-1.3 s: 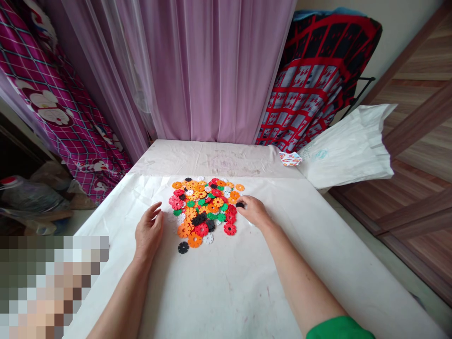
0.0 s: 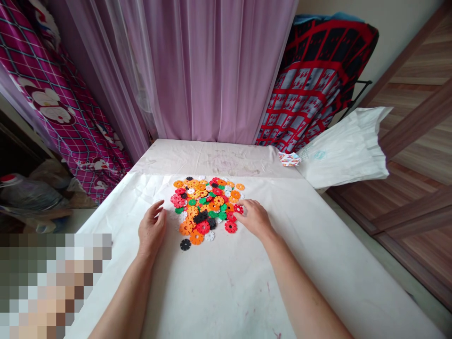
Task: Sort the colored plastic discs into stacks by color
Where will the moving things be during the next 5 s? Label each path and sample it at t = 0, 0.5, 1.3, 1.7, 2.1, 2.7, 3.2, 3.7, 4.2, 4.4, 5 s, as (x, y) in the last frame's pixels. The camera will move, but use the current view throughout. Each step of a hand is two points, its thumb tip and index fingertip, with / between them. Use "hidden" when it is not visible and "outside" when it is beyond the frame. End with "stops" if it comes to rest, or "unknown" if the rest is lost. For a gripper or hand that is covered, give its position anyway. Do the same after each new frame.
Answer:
red plastic disc: (239, 208) (267, 202) (262, 197) (262, 197) (262, 197) hidden hidden hidden hidden hidden hidden
red plastic disc: (232, 217) (232, 217) (232, 217) (231, 216) (269, 195) (263, 197) (274, 207) (275, 208) hidden hidden hidden
red plastic disc: (231, 227) (231, 227) (231, 227) (231, 227) (231, 227) (231, 227) (231, 227) (231, 227) (274, 206) stops
right hand: (237, 214)/(235, 207) (265, 205)/(265, 200) (240, 211)/(241, 214) (228, 221)/(231, 212) (263, 196)/(269, 193) (259, 198)/(262, 192) (271, 208)/(271, 205) (231, 227)/(235, 227) (270, 206)/(272, 205) (275, 207)/(276, 204) (271, 208)/(272, 205)

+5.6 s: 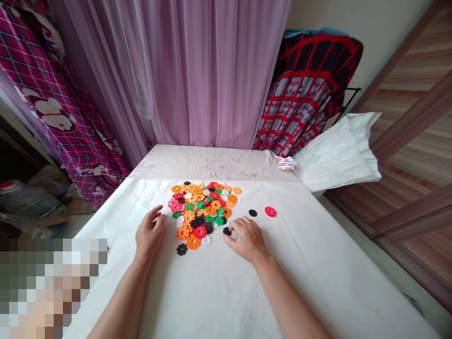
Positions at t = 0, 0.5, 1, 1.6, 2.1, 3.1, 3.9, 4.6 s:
black plastic disc: (227, 231) (238, 214) (253, 211) stops
white plastic disc: (250, 224) (250, 224) (250, 224) (250, 224) (250, 224) (245, 224) (243, 228) (241, 231)
orange plastic disc: hidden (227, 213) (227, 213) (227, 213) (227, 213) (227, 213) (226, 211) (236, 216)
right hand: (227, 233)/(230, 233) (238, 218)/(240, 214) (254, 212)/(254, 211) (253, 212)/(254, 210) (256, 212)/(254, 213) (238, 222)/(238, 217) (223, 214)/(224, 211) (238, 212)/(237, 215)

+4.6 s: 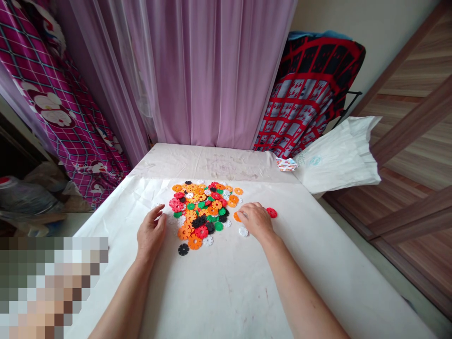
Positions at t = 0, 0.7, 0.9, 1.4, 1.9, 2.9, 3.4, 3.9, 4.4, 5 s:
orange plastic disc: (234, 200) (240, 202) (240, 215) (241, 214) (240, 217) hidden hidden hidden hidden hidden
orange plastic disc: (232, 204) (232, 204) (232, 204) (232, 204) (232, 202) (240, 215) (240, 216) (241, 217) hidden hidden
orange plastic disc: hidden (217, 205) (217, 205) (217, 205) (217, 205) (217, 205) (218, 204) (231, 200) (241, 214) (241, 214)
right hand: (240, 212)/(238, 216) (238, 206)/(236, 201) (240, 217)/(238, 215) (240, 219)/(237, 213) (231, 205)/(231, 201) (241, 220)/(236, 214) (222, 210)/(217, 203) (229, 207)/(228, 196) (243, 219)/(239, 211) (240, 219)/(236, 210)

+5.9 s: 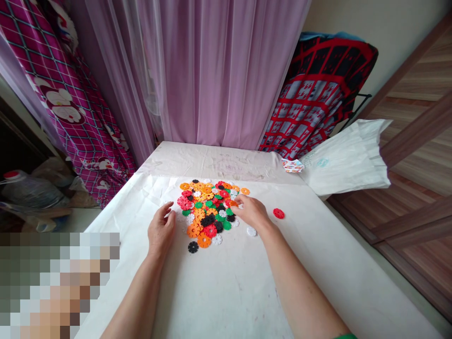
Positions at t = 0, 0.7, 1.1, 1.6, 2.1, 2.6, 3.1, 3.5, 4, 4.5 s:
orange plastic disc: (234, 203) (249, 215) stops
white plastic disc: (217, 239) (217, 239) (217, 239) (217, 239) (265, 237) (250, 229) (250, 230) (256, 233) hidden hidden
left hand: (172, 212)/(173, 204) (172, 211)/(172, 204) (172, 212)/(172, 204) (171, 213)/(173, 204) (171, 230)/(172, 219) (170, 236)/(172, 224) (169, 243)/(171, 231) (168, 244)/(173, 231) (176, 241)/(178, 229) (175, 233)/(177, 220)
right hand: (233, 207)/(233, 203) (248, 219)/(247, 212) (247, 218)/(244, 209) (214, 244)/(217, 238) (257, 235)/(259, 229) (250, 233)/(251, 225) (249, 232)/(252, 230) (256, 236)/(258, 235) (241, 229)/(236, 225) (233, 232)/(232, 230)

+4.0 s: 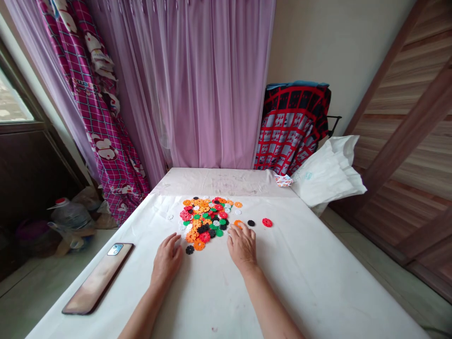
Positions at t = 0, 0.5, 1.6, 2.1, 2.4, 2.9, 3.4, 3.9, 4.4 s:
white plastic disc: hidden (227, 236) (248, 240) stops
red plastic disc: (205, 236) (205, 236) (205, 236) (205, 236) (205, 236) (240, 228) (269, 222) stops
left hand: (179, 245)/(181, 237) (178, 238)/(180, 228) (177, 236)/(179, 228) (177, 237)/(180, 228) (196, 247)/(190, 228) (198, 248)/(192, 229) (197, 247)/(192, 229) (196, 247)/(192, 230) (200, 246)/(195, 228)
right hand: (232, 235)/(228, 232) (226, 239)/(226, 237) (249, 243)/(249, 235) (249, 241)/(250, 234) (219, 242)/(214, 237) (206, 233)/(206, 234) (282, 222)/(282, 222) (277, 220)/(274, 220) (275, 226)/(273, 224)

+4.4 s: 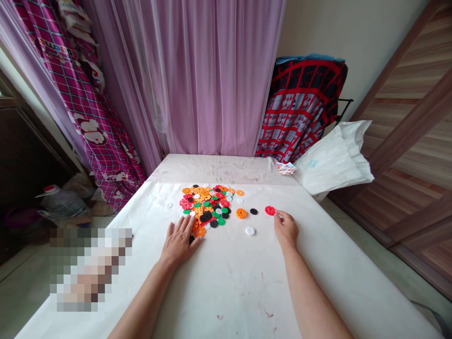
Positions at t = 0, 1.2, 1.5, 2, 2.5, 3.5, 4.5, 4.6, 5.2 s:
black plastic disc: (191, 239) (201, 223) stops
green plastic disc: (221, 221) (225, 219) (225, 220) (252, 200) (250, 202) hidden hidden hidden hidden
green plastic disc: hidden hidden hidden (230, 211) (230, 211) (231, 208) (250, 201) stops
left hand: (201, 235)/(195, 217) (184, 217)/(184, 209) (185, 219)/(185, 210) (186, 220)/(187, 211) stops
right hand: (277, 214)/(275, 212) (224, 221)/(225, 218) (224, 220)/(223, 218) (255, 200)/(253, 202) (254, 200)/(253, 200) (235, 204)/(233, 208) (250, 203)/(249, 201) (249, 202)/(248, 199) (224, 215)/(224, 216)

